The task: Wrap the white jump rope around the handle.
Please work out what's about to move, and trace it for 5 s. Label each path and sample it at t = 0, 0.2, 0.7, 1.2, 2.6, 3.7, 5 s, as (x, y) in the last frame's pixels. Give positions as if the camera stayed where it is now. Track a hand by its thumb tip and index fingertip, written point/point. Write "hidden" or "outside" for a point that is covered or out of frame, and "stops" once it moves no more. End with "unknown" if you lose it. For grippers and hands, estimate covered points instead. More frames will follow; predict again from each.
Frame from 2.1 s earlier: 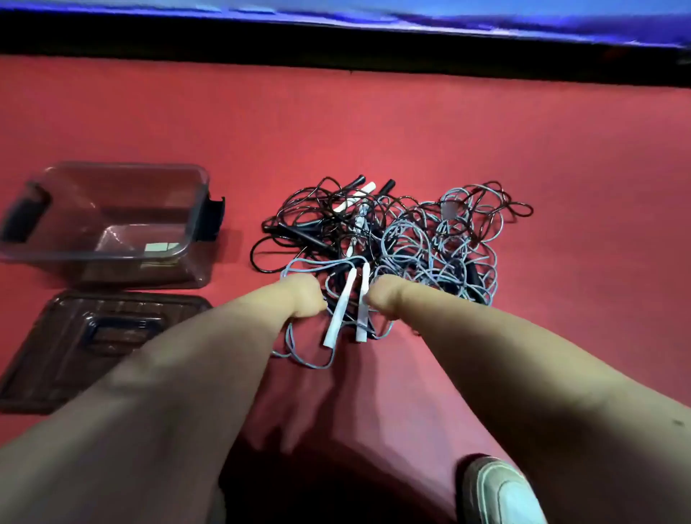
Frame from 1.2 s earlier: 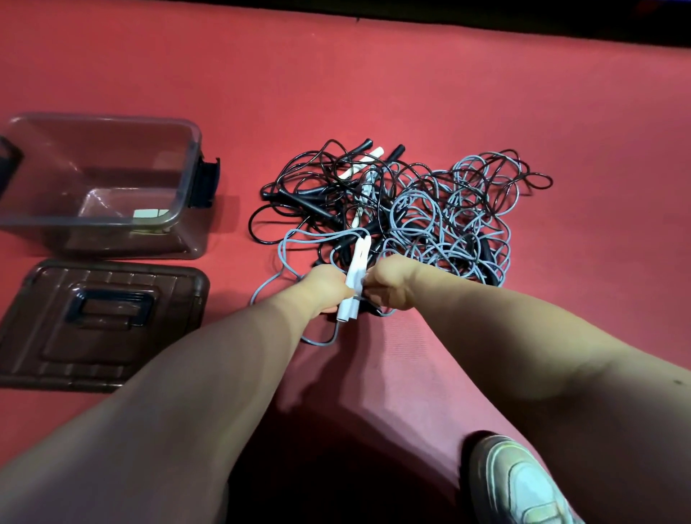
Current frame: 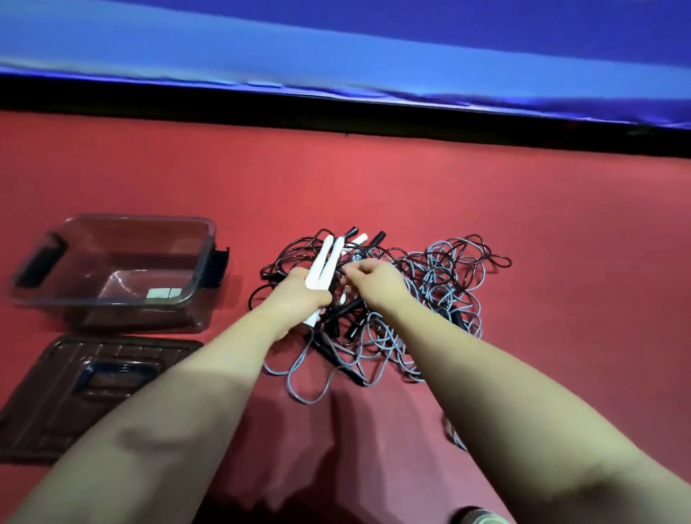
white-handled jump rope with gray cord: (322, 277) (330, 254) (351, 68) (409, 186) (402, 249) (348, 226) (338, 225)
right hand: (346, 271)/(340, 273) (338, 279)/(360, 229) (443, 132)/(453, 142) (503, 255)/(493, 228) (421, 211)/(405, 238) (401, 248)/(403, 287) (400, 251)/(389, 226)

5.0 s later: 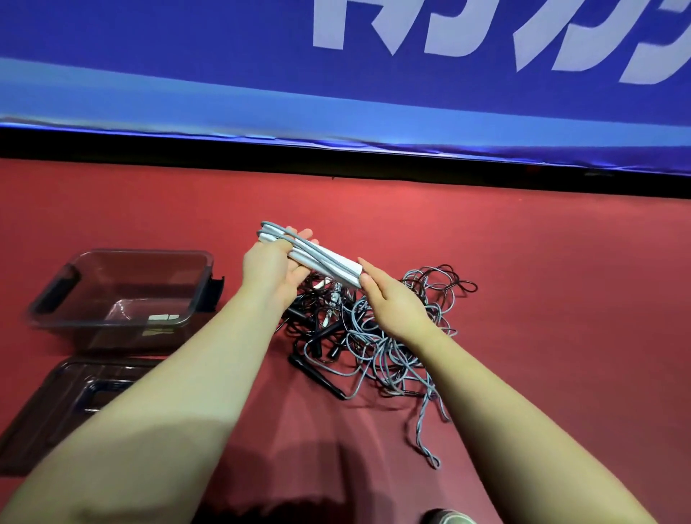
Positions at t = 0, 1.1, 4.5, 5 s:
white-handled jump rope with gray cord: (312, 254) (338, 249) (323, 297) (351, 334)
left hand: (295, 245)/(297, 233) (322, 240)/(325, 226) (341, 285)/(343, 287) (378, 343)/(372, 335)
right hand: (361, 273)/(355, 254) (386, 254)/(379, 274) (395, 301)/(391, 295) unknown

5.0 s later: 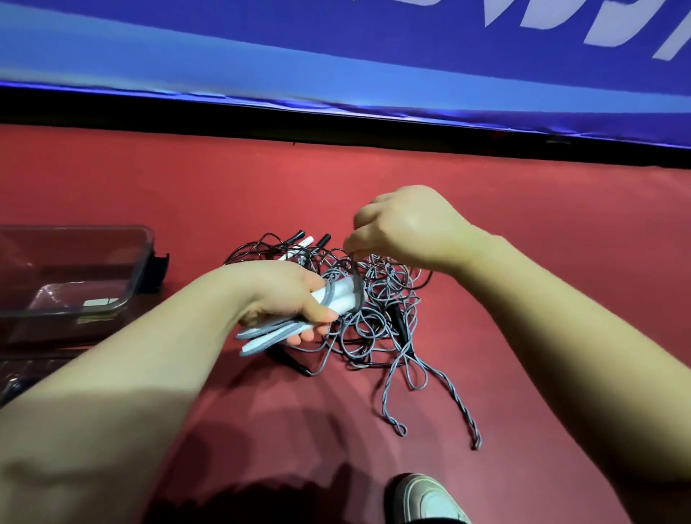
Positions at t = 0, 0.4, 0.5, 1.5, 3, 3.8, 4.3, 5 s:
white-handled jump rope with gray cord: (308, 312) (330, 275) (336, 265) (279, 262) (304, 248) (303, 254) (352, 277) (279, 233)

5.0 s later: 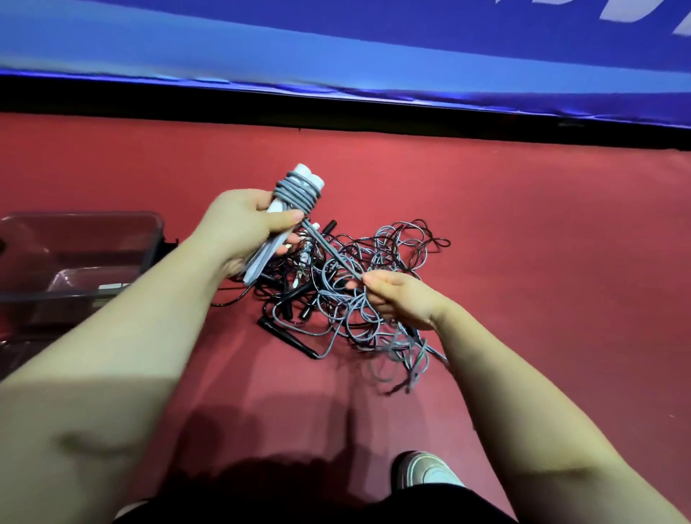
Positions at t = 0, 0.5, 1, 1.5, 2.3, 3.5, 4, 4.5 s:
white-handled jump rope with gray cord: (285, 216) (282, 217) (268, 211) (292, 246) (322, 297) (335, 222) (307, 212) (312, 209)
left hand: (301, 217)/(301, 210) (298, 216)/(296, 211) (281, 219)/(280, 201) (311, 261)/(299, 263) (321, 313)/(297, 299) (322, 241)/(323, 251) (303, 228)/(311, 232) (310, 222)/(320, 217)
right hand: (362, 277)/(346, 290) (325, 261)/(314, 242) (307, 250)/(307, 251) (313, 244)/(314, 242) (320, 279)/(331, 273) (358, 212)/(367, 239) (333, 240)/(321, 260) (342, 244)/(332, 254)

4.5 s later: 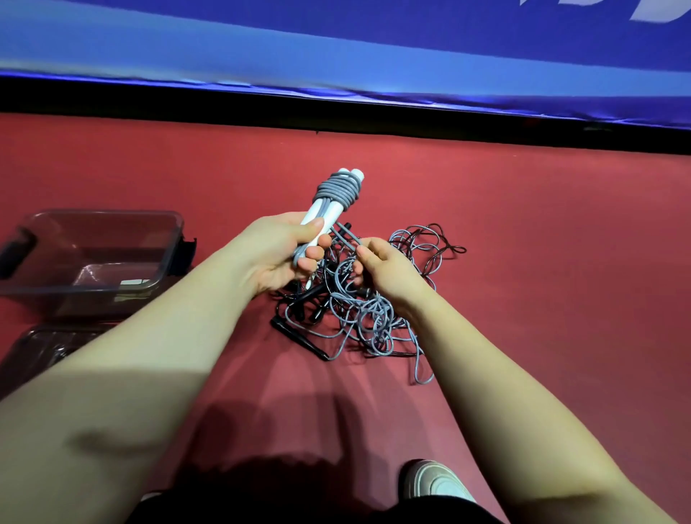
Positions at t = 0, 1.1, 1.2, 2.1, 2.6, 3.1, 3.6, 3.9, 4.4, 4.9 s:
white-handled jump rope with gray cord: (326, 212) (362, 294) (376, 291) (296, 200) (299, 210) (272, 194) (324, 243) (345, 250) (352, 180) (317, 181)
left hand: (324, 225)/(334, 220) (343, 300)/(351, 293) (352, 298)/(366, 290) (288, 215)/(293, 200) (293, 220)/(299, 207) (268, 205)/(273, 185) (312, 247)/(325, 221) (335, 250)/(324, 228) (363, 202)/(353, 174) (295, 173)/(312, 167)
right hand: (356, 247)/(345, 257) (355, 269)/(369, 263) (363, 262)/(372, 268) (386, 299)/(380, 296) (312, 277)/(312, 245) (326, 250)/(320, 267) (333, 221)/(346, 230) (358, 223)/(364, 241) (386, 167)/(374, 192) (348, 163)/(345, 189)

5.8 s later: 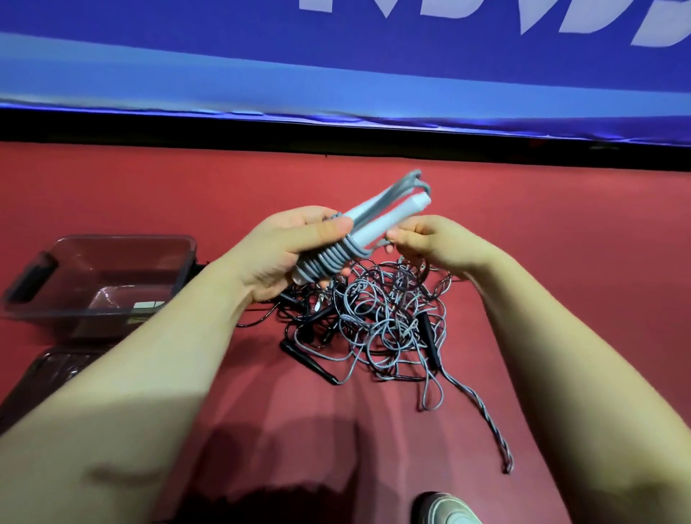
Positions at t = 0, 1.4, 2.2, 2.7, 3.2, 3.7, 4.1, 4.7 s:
white-handled jump rope with gray cord: (355, 231) (335, 230) (366, 291) (354, 294) (337, 242) (380, 270) (383, 320) (368, 280)
left hand: (357, 233)/(355, 235) (333, 207)/(341, 207) (367, 301)/(366, 282) (356, 303)/(357, 266) (337, 241)/(344, 209) (376, 280)/(396, 254) (381, 331)/(396, 309) (368, 290)/(376, 259)
right hand: (374, 244)/(387, 257) (361, 242)/(348, 229) (397, 279)/(397, 280) (363, 253)/(368, 257) (372, 274)/(354, 260) (384, 283)/(386, 293) (390, 300)/(389, 287) (370, 291)/(381, 290)

